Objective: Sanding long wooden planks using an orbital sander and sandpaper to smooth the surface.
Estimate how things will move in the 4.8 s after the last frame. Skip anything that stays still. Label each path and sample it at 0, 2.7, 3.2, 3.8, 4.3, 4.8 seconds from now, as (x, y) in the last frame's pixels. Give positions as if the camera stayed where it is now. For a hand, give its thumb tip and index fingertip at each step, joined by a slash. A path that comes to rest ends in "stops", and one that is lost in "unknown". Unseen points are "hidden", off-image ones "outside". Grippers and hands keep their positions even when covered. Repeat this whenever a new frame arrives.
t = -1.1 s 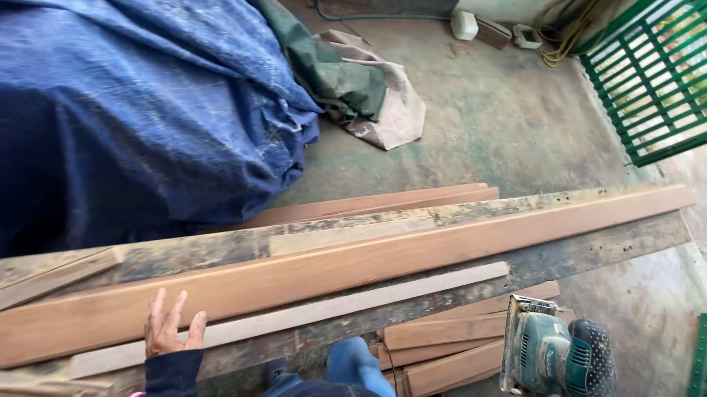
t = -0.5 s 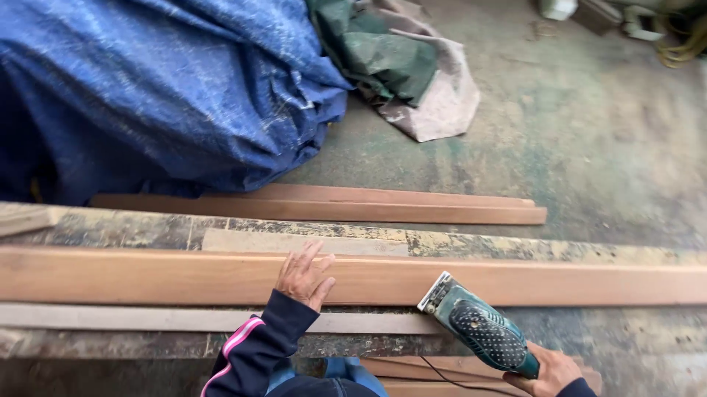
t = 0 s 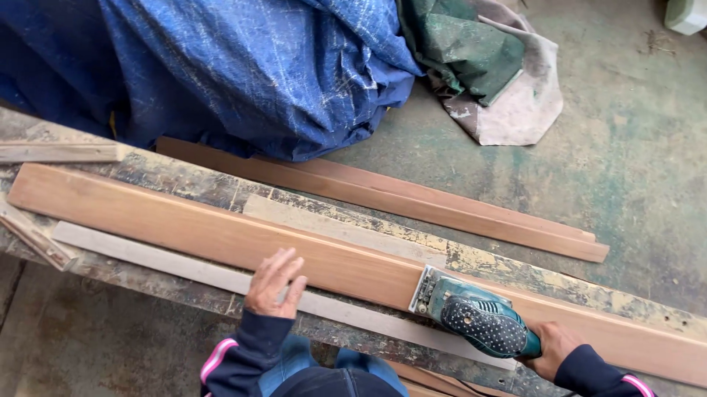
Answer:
teal orbital sander: (473, 316) hidden hidden (422, 303) (376, 296) (326, 285)
left hand: (300, 277)/(296, 258) (402, 318)/(404, 281) (348, 332)/(338, 319) (448, 338)/(433, 311) (376, 293)/(357, 281) (310, 272)/(298, 266)

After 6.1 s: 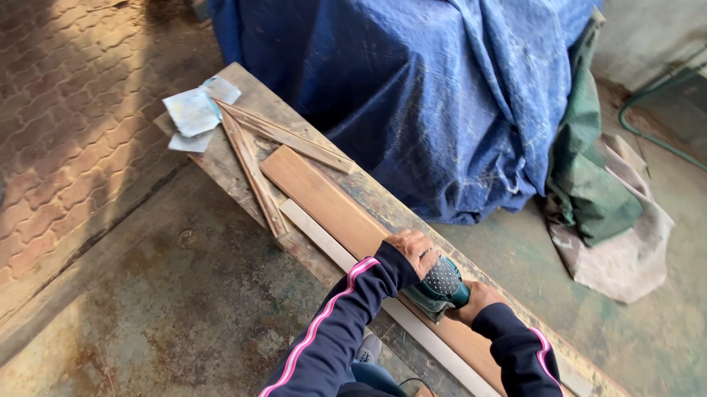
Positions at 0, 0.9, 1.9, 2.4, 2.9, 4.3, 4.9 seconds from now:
teal orbital sander: (435, 281) (364, 215) (302, 166) (295, 166) (345, 203) (577, 395) outside
left hand: (439, 253)/(427, 252) (365, 172)/(360, 183) (303, 125)/(301, 140) (295, 126)/(293, 139) (349, 162)/(345, 172) (609, 392)/(588, 364) outside
right hand: (449, 315)/(453, 297) (375, 245)/(384, 233) (311, 192)/(323, 185) (303, 191)/(315, 181) (354, 232)/(367, 222) outside outside

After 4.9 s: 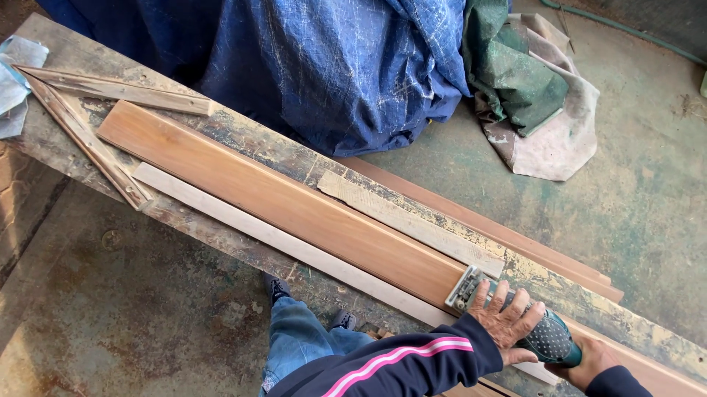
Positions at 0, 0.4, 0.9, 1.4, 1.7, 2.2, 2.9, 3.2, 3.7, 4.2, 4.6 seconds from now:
teal orbital sander: (521, 321) (490, 308) (431, 278) (369, 254) (334, 237) (273, 206) (170, 151) (127, 127) (90, 105) (178, 136) (223, 146)
left hand: (533, 361)/(539, 305) (494, 347)/(496, 292) (442, 256)/(419, 251) (356, 224)/(343, 225) (313, 206)/(305, 205) (247, 169)/(238, 177) (144, 110)/(146, 120) (102, 85)/(107, 95) (54, 59)/(64, 69) (136, 87)/(141, 100) (189, 97)/(190, 110)
right hand: (545, 365)/(558, 352) (512, 350)/(524, 338) (454, 313)/(465, 296) (393, 285)/(406, 268) (365, 268)/(375, 250) (305, 237)/(313, 220) (197, 182)/(212, 166) (151, 159)/(168, 145) (116, 138)/(140, 127) (205, 169)/(222, 155) (265, 188)/(286, 176)

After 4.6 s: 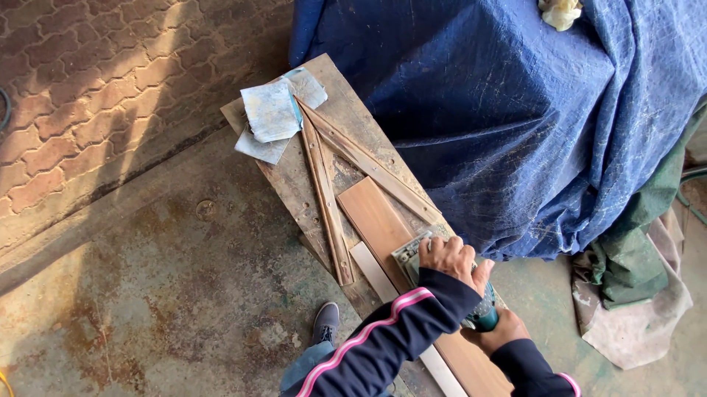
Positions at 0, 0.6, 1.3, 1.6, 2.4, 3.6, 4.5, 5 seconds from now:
teal orbital sander: (456, 283) (385, 202) (470, 324) outside outside (472, 307) (370, 194) (411, 246)
left hand: (491, 262)/(467, 257) (401, 164)/(385, 165) (495, 296)/(475, 290) outside outside (489, 264)/(472, 266) (374, 140)/(368, 149) (416, 198)/(405, 205)
right hand: (462, 330)/(480, 324) (392, 238)/(408, 232) (474, 358)/(486, 346) outside outside (479, 342)/(487, 327) (382, 231)/(396, 222) (420, 284)/(433, 272)

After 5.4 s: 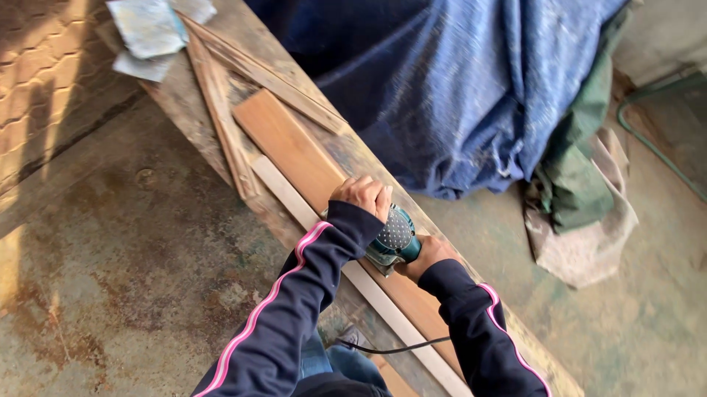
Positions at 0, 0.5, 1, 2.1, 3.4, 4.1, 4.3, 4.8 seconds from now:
teal orbital sander: (386, 232) (501, 347) outside (482, 352) (321, 175) (250, 87) (246, 87) (276, 120)
left hand: (391, 189)/(380, 197) (530, 323)/(509, 318) outside (510, 336)/(490, 331) (318, 126)/(308, 136) (245, 29)/(242, 40) (239, 32)/(237, 42) (273, 62)/(272, 75)
right hand: (398, 267)/(410, 254) (504, 386)/(514, 372) outside (483, 390)/(497, 380) (330, 213)/(346, 199) (257, 126)/(279, 121) (257, 127)/(276, 122) (278, 152)/(293, 142)

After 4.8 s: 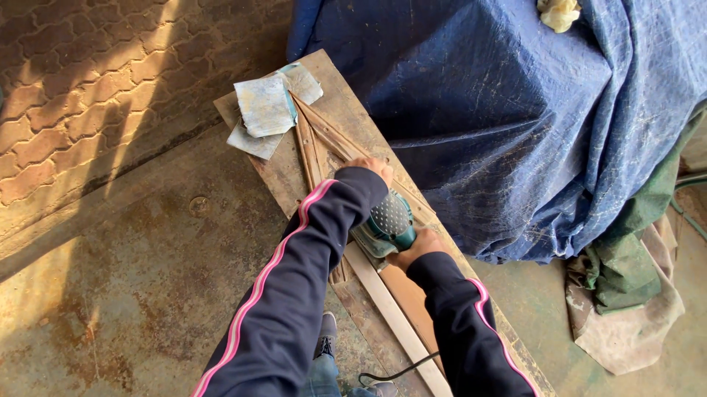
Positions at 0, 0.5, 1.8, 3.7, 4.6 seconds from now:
teal orbital sander: (384, 218) (382, 202) (505, 389) outside outside
left hand: (390, 163)/(382, 170) (386, 148)/(378, 156) (526, 349)/(510, 349) outside outside
right hand: (389, 256)/(400, 243) (391, 244)/(406, 234) outside unknown

